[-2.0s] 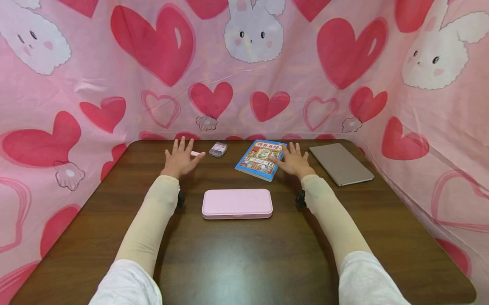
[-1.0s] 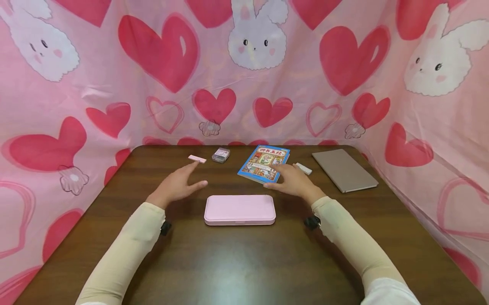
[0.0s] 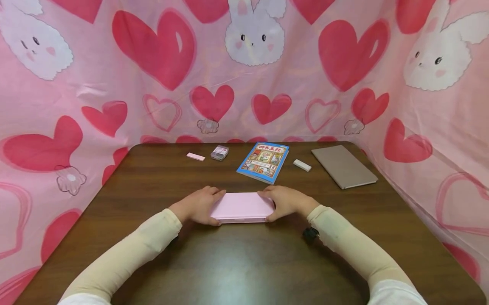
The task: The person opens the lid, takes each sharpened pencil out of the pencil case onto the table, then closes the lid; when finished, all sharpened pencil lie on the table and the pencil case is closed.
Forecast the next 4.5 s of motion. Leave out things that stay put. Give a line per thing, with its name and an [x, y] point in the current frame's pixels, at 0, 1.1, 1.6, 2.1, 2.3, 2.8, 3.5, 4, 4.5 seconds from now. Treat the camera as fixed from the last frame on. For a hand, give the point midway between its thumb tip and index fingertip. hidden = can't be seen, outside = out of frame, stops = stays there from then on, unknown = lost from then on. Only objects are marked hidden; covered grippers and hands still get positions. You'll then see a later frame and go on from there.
left hand: [223, 209] [210, 198] [211, 199] [213, 203] stops
right hand: [261, 208] [264, 192] [264, 172] [268, 166] [263, 179] [266, 201] [265, 201] [265, 201] [269, 196]

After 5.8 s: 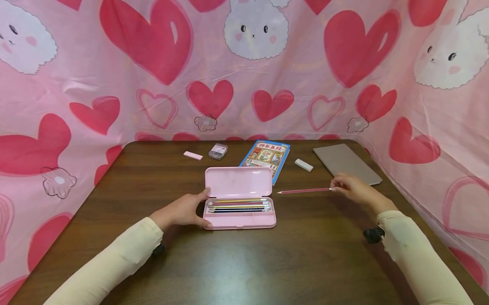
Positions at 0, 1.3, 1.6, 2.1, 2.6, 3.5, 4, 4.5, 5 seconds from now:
red pencil: [307, 191] [304, 198] [325, 198] stops
red pencil: hidden hidden hidden hidden hidden [238, 205] [240, 204] [250, 200] [272, 195]
right hand: [334, 192] [328, 199] [312, 194] [280, 200] [267, 204] [267, 209] [268, 203] [279, 198] [297, 196]

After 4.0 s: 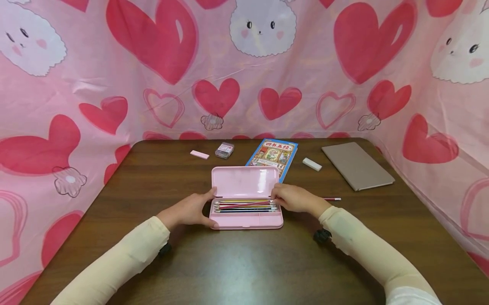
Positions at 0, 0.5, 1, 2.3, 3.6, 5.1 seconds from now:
red pencil: [246, 204] [257, 200] [278, 196] [313, 199] [313, 205] [313, 205]
right hand: [275, 203] [286, 199] [305, 196] [344, 199] [330, 199] [275, 211]

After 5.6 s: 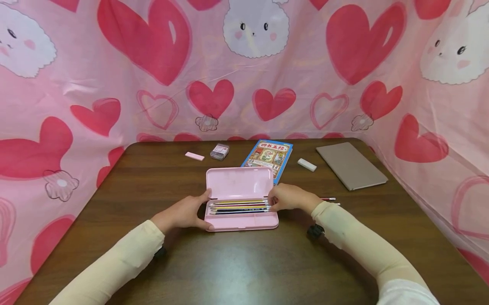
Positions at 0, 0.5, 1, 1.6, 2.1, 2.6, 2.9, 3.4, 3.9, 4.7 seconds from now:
dark green pencil: [240, 209] [240, 209] [248, 205] [267, 199] [290, 196] [305, 202] [309, 205] [308, 206] [301, 208] [301, 208]
right hand: [271, 211] [269, 212] [274, 203] [294, 197] [317, 195] [338, 204] [341, 207] [341, 211] [334, 206] [284, 203]

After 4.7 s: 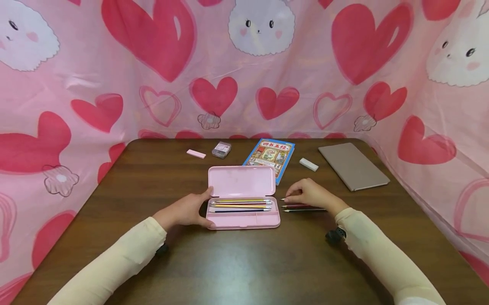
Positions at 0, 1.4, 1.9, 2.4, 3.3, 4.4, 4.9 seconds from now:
yellow pencil: [241, 205] [241, 205] [244, 203] [257, 203] [281, 199] [312, 208] [313, 211]
right hand: [286, 202] [269, 211] [273, 202] [285, 200] [310, 201] [344, 210] [344, 215]

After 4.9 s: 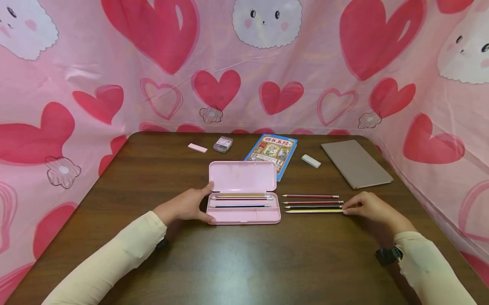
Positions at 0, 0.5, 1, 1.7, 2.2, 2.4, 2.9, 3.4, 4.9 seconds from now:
yellow pencil: [316, 211] [314, 213] [305, 215] stops
red pencil: [241, 198] [241, 198] [241, 198] [241, 198] [241, 198] [241, 200] [242, 200] [246, 198] [295, 204]
right hand: [346, 214] [343, 212] [319, 202] [277, 199] [270, 204] [271, 205] [270, 205] [275, 198] [325, 205]

